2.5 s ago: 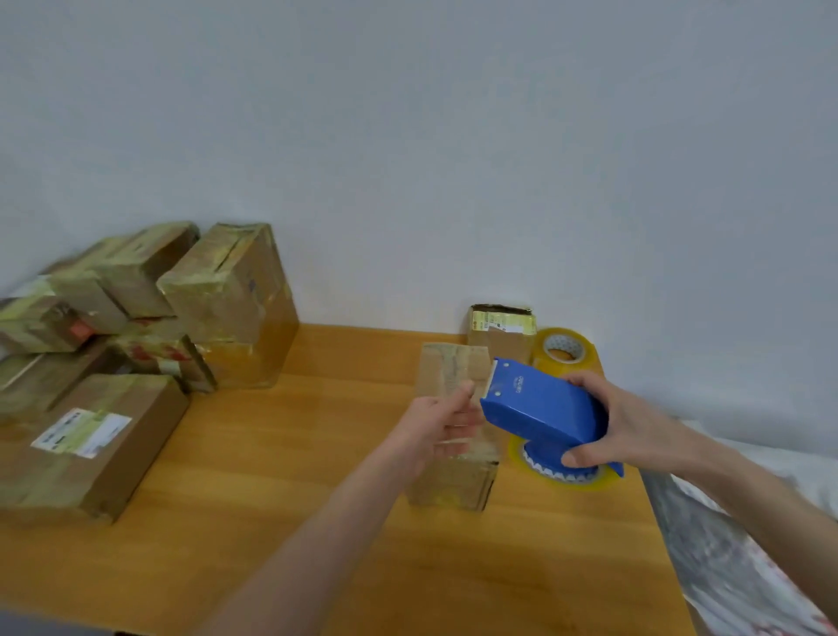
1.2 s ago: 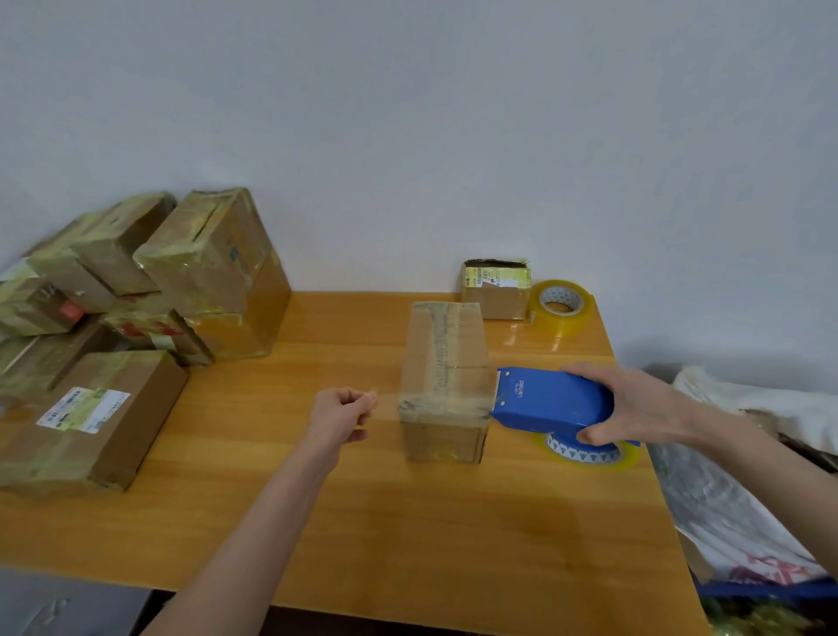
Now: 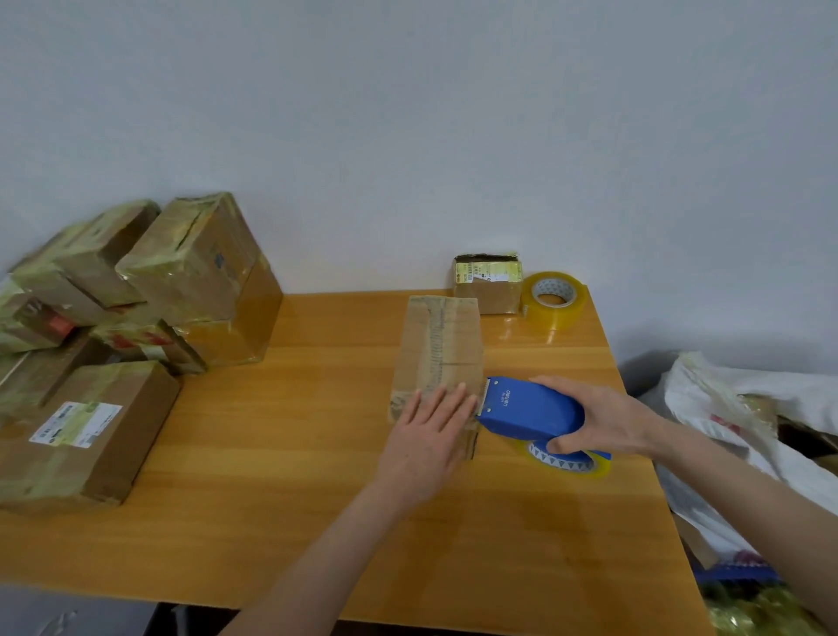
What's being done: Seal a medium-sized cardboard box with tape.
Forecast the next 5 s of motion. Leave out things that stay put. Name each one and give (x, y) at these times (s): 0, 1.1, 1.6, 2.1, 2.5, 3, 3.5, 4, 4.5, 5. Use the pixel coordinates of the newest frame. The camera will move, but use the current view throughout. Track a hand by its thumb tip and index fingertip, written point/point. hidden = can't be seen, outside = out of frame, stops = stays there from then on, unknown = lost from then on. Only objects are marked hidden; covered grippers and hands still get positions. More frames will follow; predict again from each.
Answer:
blue tape dispenser with tape roll: (546, 422) (555, 433) (543, 435) (548, 449) (556, 439) stops
left hand: (465, 439)/(472, 385) (448, 440)/(468, 389) (451, 444)/(469, 389) (433, 397)/(418, 354) (410, 392)/(406, 383) (388, 393)/(385, 384) (400, 407)/(393, 395) (428, 403)/(392, 388) (411, 385)/(393, 367) (409, 393)/(408, 370)
right hand: (541, 445)/(522, 380) (551, 449)/(529, 416) (538, 418)/(548, 412) (522, 397)/(550, 383) (453, 388)/(467, 394) (466, 385)/(481, 386) (469, 410)/(472, 369) (445, 403)/(473, 383) (452, 400)/(465, 385) (459, 392)/(479, 376)

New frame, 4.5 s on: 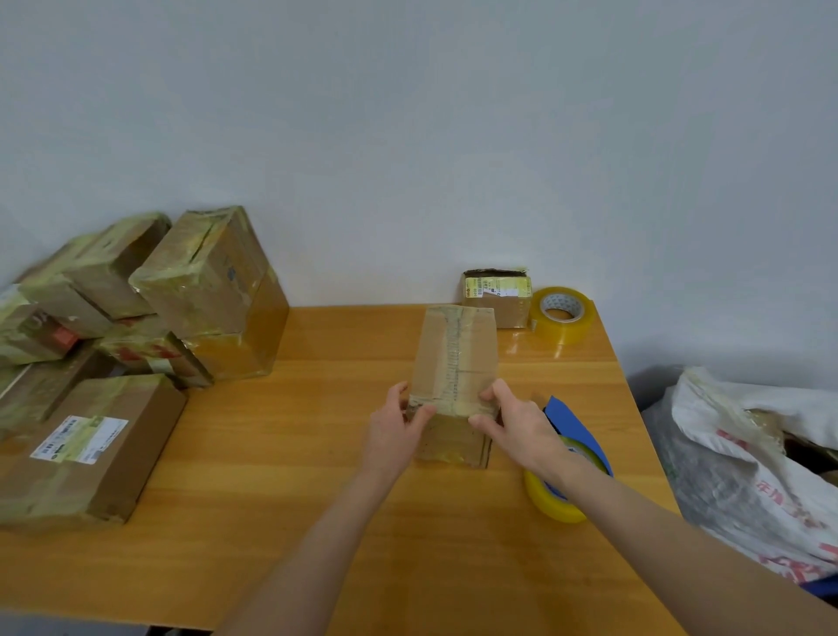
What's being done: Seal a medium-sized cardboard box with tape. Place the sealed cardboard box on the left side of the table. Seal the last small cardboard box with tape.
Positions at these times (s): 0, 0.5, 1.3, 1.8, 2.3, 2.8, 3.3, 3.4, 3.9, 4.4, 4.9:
medium brown cardboard box: (454, 382) (460, 378) (406, 347) (288, 397) (182, 424) (191, 424) (169, 427) stops
small cardboard box with yellow and white label: (496, 298) (496, 298) (496, 298) (496, 298) (496, 298) (496, 298) (496, 298) (496, 298) (496, 298) (495, 296) (487, 318)
left hand: (429, 400)/(409, 381) (425, 407)/(423, 384) (374, 362)/(359, 343) (234, 400)/(216, 397) (96, 442)/(100, 433) (115, 427)/(108, 403) (189, 399)/(185, 361) (225, 391)/(221, 355) (414, 366)/(401, 331) (478, 307)/(459, 284) (469, 306)/(449, 296)
right hand: (470, 414)/(482, 399) (476, 407)/(494, 391) (409, 367)/(431, 352) (275, 420)/(302, 393) (126, 459)/(170, 431) (156, 448)/(184, 417) (215, 406)/(256, 365) (246, 398)/(283, 357) (433, 363)/(456, 330) (498, 310)/(535, 289) (501, 306)/(529, 303)

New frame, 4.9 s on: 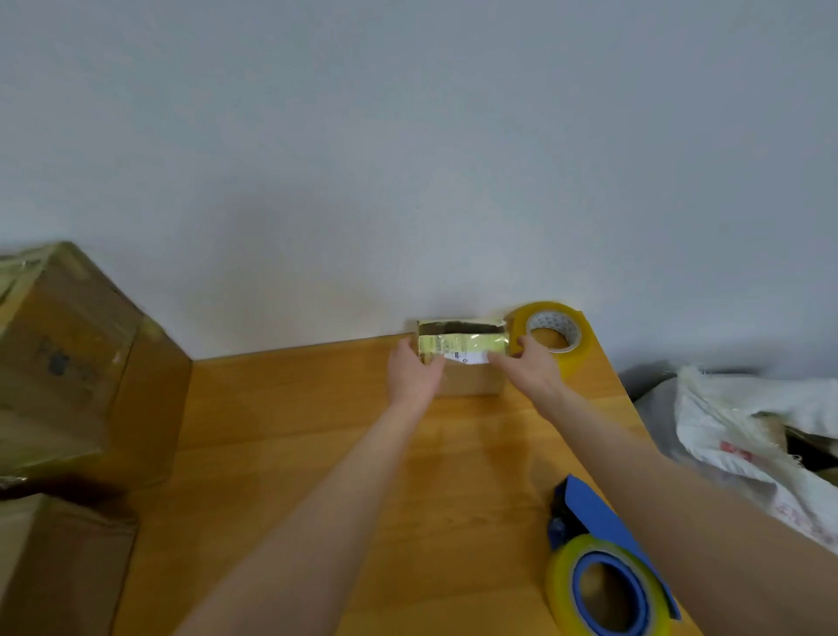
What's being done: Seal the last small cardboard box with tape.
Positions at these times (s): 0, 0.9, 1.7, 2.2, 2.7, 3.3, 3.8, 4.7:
blue tape dispenser with tape roll: (606, 564) (606, 564) (597, 565) (613, 552) (521, 592) (517, 591) (511, 596) (553, 603)
small cardboard box with yellow and white label: (462, 354) (482, 611) (492, 618) outside outside outside stops
left hand: (442, 353)/(412, 336) outside/(426, 566) outside/(448, 586) outside/(446, 597) outside/(443, 599) (441, 609)/(445, 617) (410, 584)/(414, 601) (371, 565)/(371, 596)
right hand: (486, 350)/(518, 336) (529, 635)/(516, 556) (615, 590)/(652, 604) (615, 578)/(629, 547) outside/(527, 571) outside/(531, 567) outside/(520, 565) outside/(543, 568)

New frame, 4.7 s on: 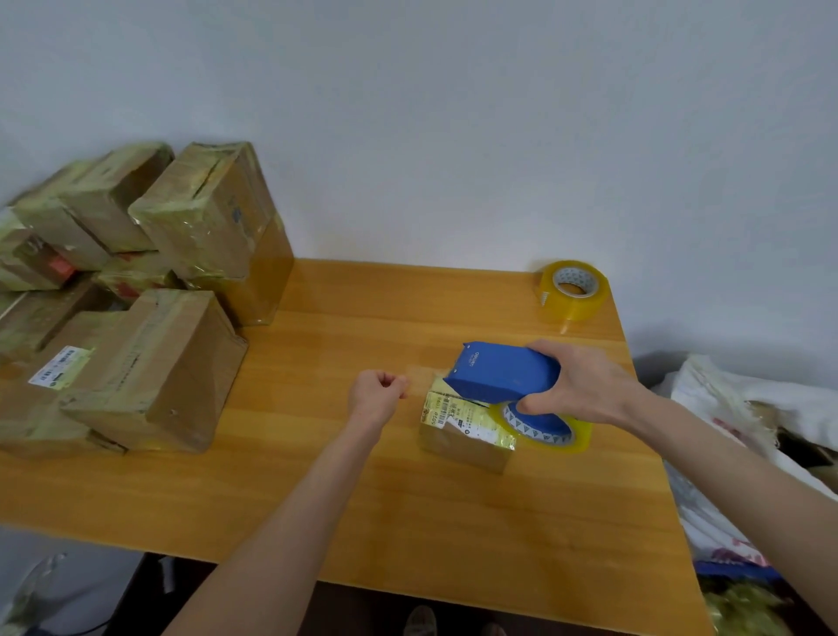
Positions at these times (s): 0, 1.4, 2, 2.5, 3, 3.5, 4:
blue tape dispenser with tape roll: (517, 393) (507, 398) (543, 429) (531, 426) (547, 440) (545, 443) (575, 450)
small cardboard box with yellow and white label: (466, 425) (475, 431) (457, 419) (448, 411) stops
left hand: (404, 374)/(401, 386) (447, 428)/(447, 385) (410, 425)/(433, 380) (439, 427)/(441, 379) (437, 430)/(447, 379) (477, 441)/(469, 382) (474, 441)/(469, 383)
right hand: (514, 403)/(515, 362) (498, 414)/(501, 363) (534, 446)/(537, 399) (528, 447)/(527, 401) (550, 459)/(542, 408) (548, 462)/(542, 418) (584, 474)/(571, 431)

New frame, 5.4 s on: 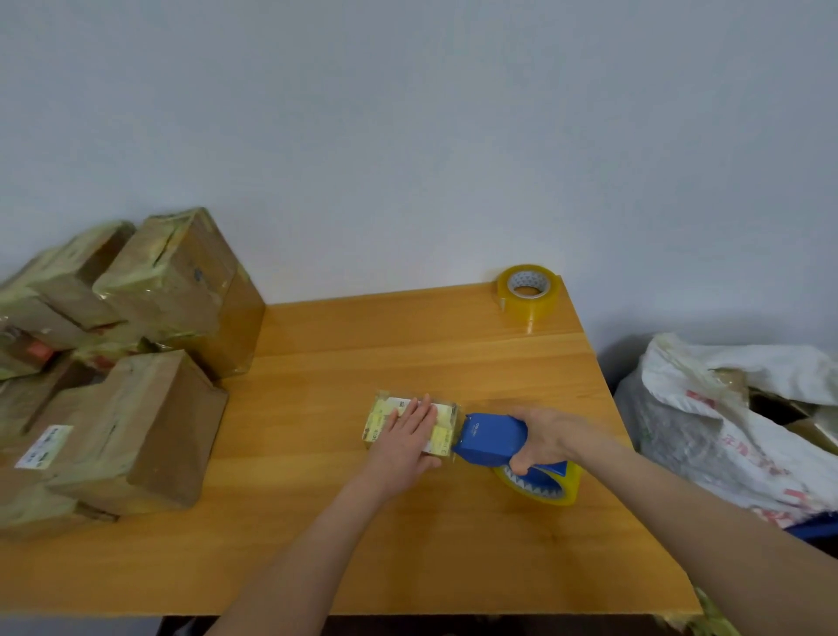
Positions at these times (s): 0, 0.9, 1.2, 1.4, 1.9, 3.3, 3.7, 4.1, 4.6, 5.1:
blue tape dispenser with tape roll: (517, 454) (495, 400) (496, 404) (499, 405) (498, 387) (471, 412) (521, 414) (517, 420) (503, 429) (498, 431)
small cardboard box with yellow and white label: (412, 428) (419, 429) (413, 421) (414, 418) (424, 402) stops
left hand: (440, 454)/(433, 398) (417, 425)/(376, 394) (451, 428)/(413, 387) (450, 441)/(425, 393) (407, 441)/(433, 390) (398, 398)/(400, 412) (364, 414)/(365, 427) (375, 417)/(376, 430) (395, 425)/(390, 433) (407, 423)/(404, 396)
right hand: (513, 472)/(506, 435) (484, 405)/(495, 382) (484, 406)/(496, 383) (489, 409)/(500, 386) (507, 407)/(500, 379) (485, 437)/(458, 382) (535, 439)/(505, 389) (527, 443)/(502, 390) (512, 448)/(496, 394) (502, 453)/(490, 399)

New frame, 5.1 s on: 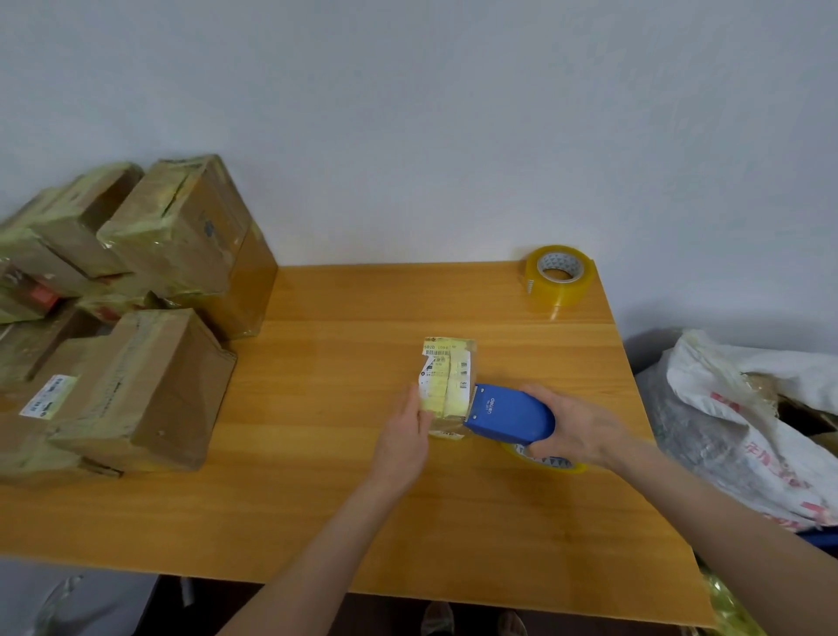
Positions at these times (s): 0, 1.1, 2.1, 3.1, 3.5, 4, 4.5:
blue tape dispenser with tape roll: (521, 424) (550, 433) (546, 405) (559, 415) stops
left hand: (425, 406)/(423, 377) (413, 429)/(455, 389) (426, 417)/(457, 382) (425, 409)/(429, 396) (420, 416)/(417, 407) (426, 415)/(411, 405) (430, 401)/(427, 391)
right hand: (524, 447)/(514, 389) (549, 447)/(532, 400) (537, 391)/(546, 386) (458, 402)/(470, 401) (468, 412)/(473, 366) (459, 425)/(467, 390) (453, 407)/(468, 372)

